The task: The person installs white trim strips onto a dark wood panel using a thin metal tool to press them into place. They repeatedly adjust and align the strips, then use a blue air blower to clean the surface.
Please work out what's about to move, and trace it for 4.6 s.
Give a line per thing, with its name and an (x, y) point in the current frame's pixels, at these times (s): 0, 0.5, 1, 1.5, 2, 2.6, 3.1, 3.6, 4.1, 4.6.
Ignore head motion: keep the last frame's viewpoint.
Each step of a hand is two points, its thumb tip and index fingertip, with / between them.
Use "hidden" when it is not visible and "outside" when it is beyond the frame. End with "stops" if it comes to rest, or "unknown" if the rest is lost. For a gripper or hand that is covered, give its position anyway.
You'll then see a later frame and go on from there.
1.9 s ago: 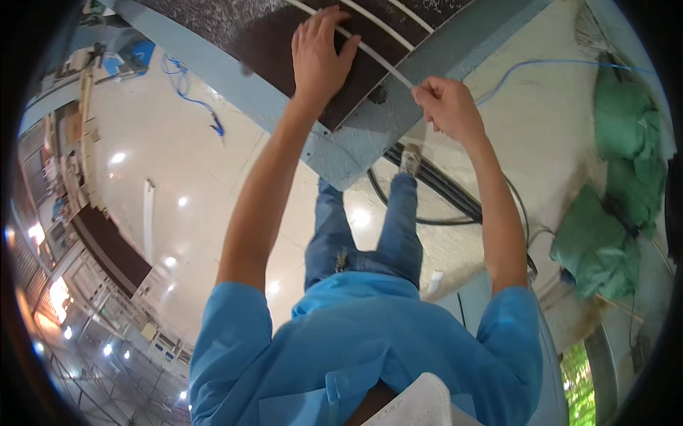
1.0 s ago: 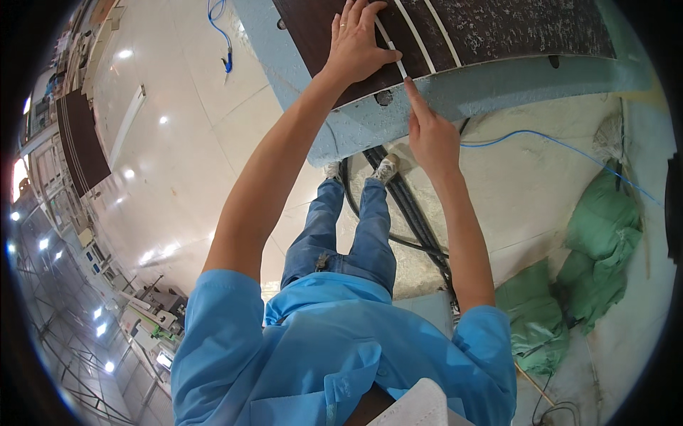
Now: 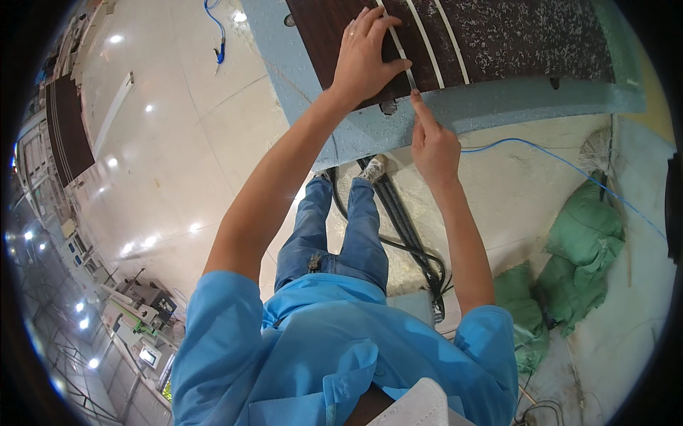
thin metal strip: (401, 53) (406, 57) (405, 54) (413, 84) (410, 89) (386, 64) (368, 53) (356, 41) (343, 41) (357, 39)
left hand: (407, 63)/(400, 24) (408, 96)/(407, 65) (405, 84)/(405, 55) (406, 69)/(397, 32) (407, 72)/(390, 30) (387, 62)/(367, 15) (365, 40)/outside (349, 12)/outside (350, 10)/outside (352, 20)/outside
right hand: (417, 123)/(414, 92) (421, 125)/(420, 94) (419, 114)/(415, 86) (420, 114)/(415, 122) (415, 109)/(412, 128) (398, 103)/(389, 122) (381, 101)/(380, 122) (376, 102)/(374, 121) (377, 120)/(391, 84) (377, 121)/(370, 82)

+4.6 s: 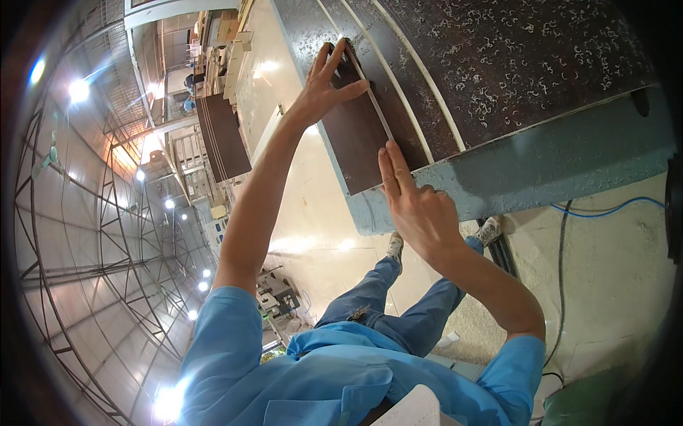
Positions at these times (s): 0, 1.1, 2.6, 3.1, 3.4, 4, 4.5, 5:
thin metal strip: (377, 108) (408, 149) (447, 154) (435, 137) (433, 136) (427, 117) (427, 111) (492, 134)
left hand: (368, 88)/(341, 42) (427, 187)/(398, 125) (446, 150)/(412, 90) (435, 134)/(403, 80) (433, 127)/(403, 82) (422, 107)/(400, 75) (412, 89)/(399, 69) (408, 63)/(387, 45)
right hand: (411, 194)/(391, 154) (422, 197)/(424, 195) (456, 182)/(452, 198) (448, 171)/(446, 191) (445, 171)/(448, 197) (444, 168)/(450, 190) (441, 160)/(445, 187) (488, 189)/(479, 202)

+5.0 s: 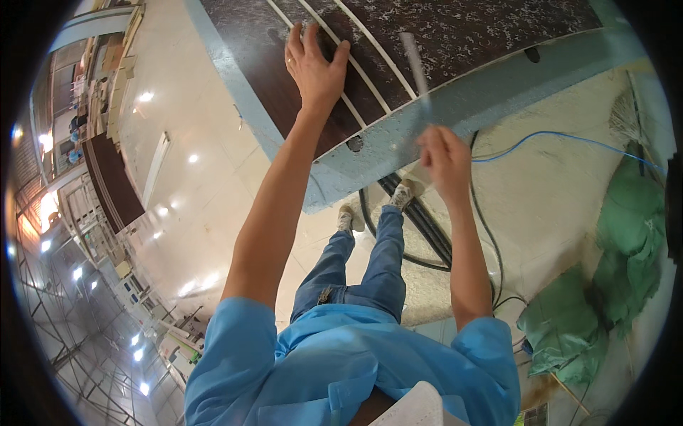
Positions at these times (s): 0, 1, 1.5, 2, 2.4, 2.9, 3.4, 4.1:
thin metal strip: (423, 91) (450, 255) (303, 222) (326, 248) (319, 242) (273, 237) (254, 256) hidden
left hand: (345, 45)/(325, 32) (409, 279)/(430, 266) (303, 229)/(313, 231) (325, 249)/(328, 254) (320, 244)/(324, 249) (274, 239)/(277, 238) (256, 255)/(261, 252) (260, 317)/(265, 321)
right hand: (428, 130)/(419, 145) (470, 245)/(468, 237) (349, 220)/(356, 213) (427, 97)/(437, 92) (434, 100)/(440, 91) (358, 142)/(365, 135) (366, 320)/(364, 323) (229, 335)/(228, 335)

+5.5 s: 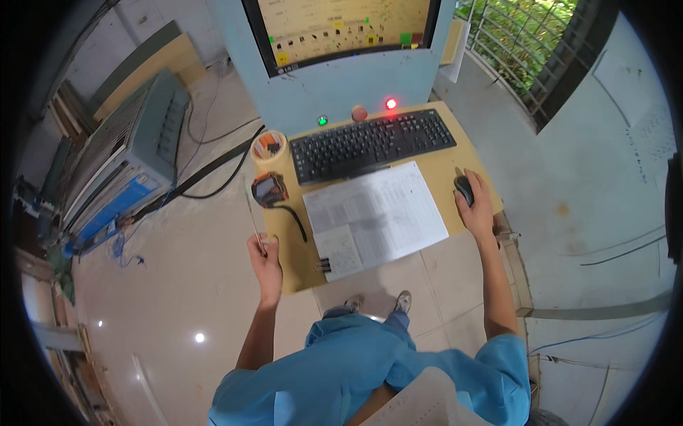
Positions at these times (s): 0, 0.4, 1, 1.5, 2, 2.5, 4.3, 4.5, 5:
black computer mouse: (464, 190) (458, 190) (462, 190) (464, 185) (460, 188) (458, 192) (460, 186) (462, 181) (461, 175)
left hand: (274, 239)/(268, 235) (267, 251)/(261, 247) (268, 246)/(263, 243) (274, 246)/(264, 241) (272, 246)/(267, 242) (271, 246)/(267, 243) (274, 250)/(267, 245) (276, 245)/(268, 240) (280, 241)/(272, 239)
right hand: (459, 194)/(468, 171) (450, 196)/(451, 178) (455, 192)/(458, 176) (458, 191)/(459, 174) (455, 193)/(457, 174) (452, 197)/(452, 180) (454, 190)/(457, 174) (454, 185)/(455, 169) (454, 178)/(456, 162)

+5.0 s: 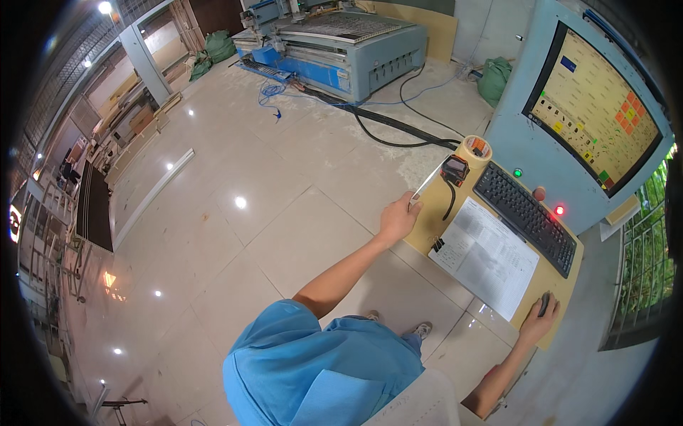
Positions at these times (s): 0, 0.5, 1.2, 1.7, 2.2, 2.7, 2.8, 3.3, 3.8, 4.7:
thin metal strip: (427, 181) (427, 181) (419, 174) (417, 174) (416, 175) (408, 177) stops
left hand: (420, 205)/(415, 199) (421, 204)/(415, 198) (411, 202)/(410, 197) (410, 200)/(409, 197) (409, 201)/(408, 198) (402, 198)/(401, 196) (401, 198)/(399, 197) stops
right hand: (541, 302)/(552, 294) (540, 302)/(552, 294) (536, 308)/(548, 300) (534, 309)/(547, 300) (545, 308)/(559, 301) (571, 269)/(574, 260) (571, 261)/(572, 252) (559, 277)/(561, 264) (562, 275)/(564, 263) (566, 285)/(569, 272)

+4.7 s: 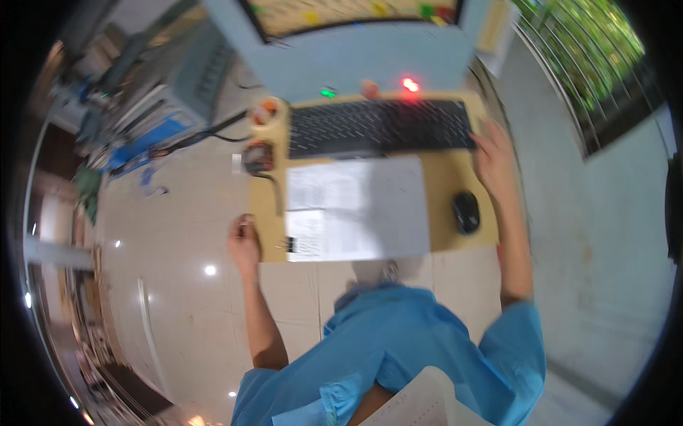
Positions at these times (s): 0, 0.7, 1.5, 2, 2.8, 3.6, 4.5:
thin metal strip: (239, 194) (264, 264) (291, 321) (290, 317) (288, 321) (281, 322) (189, 334)
black computer mouse: (465, 212) (467, 199) (462, 196) (473, 191) (482, 184) (513, 176) hidden
left hand: (248, 217)/(250, 216) (269, 273)/(278, 270) (294, 324)/(298, 323) (294, 322)/(298, 320) (292, 325)/(297, 322) (284, 326)/(289, 325) (196, 335)/(197, 333)
right hand: (484, 150)/(477, 134) (459, 200)/(475, 176) (455, 204)/(456, 185) (463, 198)/(470, 181) (470, 194)/(479, 177) (403, 270)/(407, 273) (184, 325)/(190, 326)

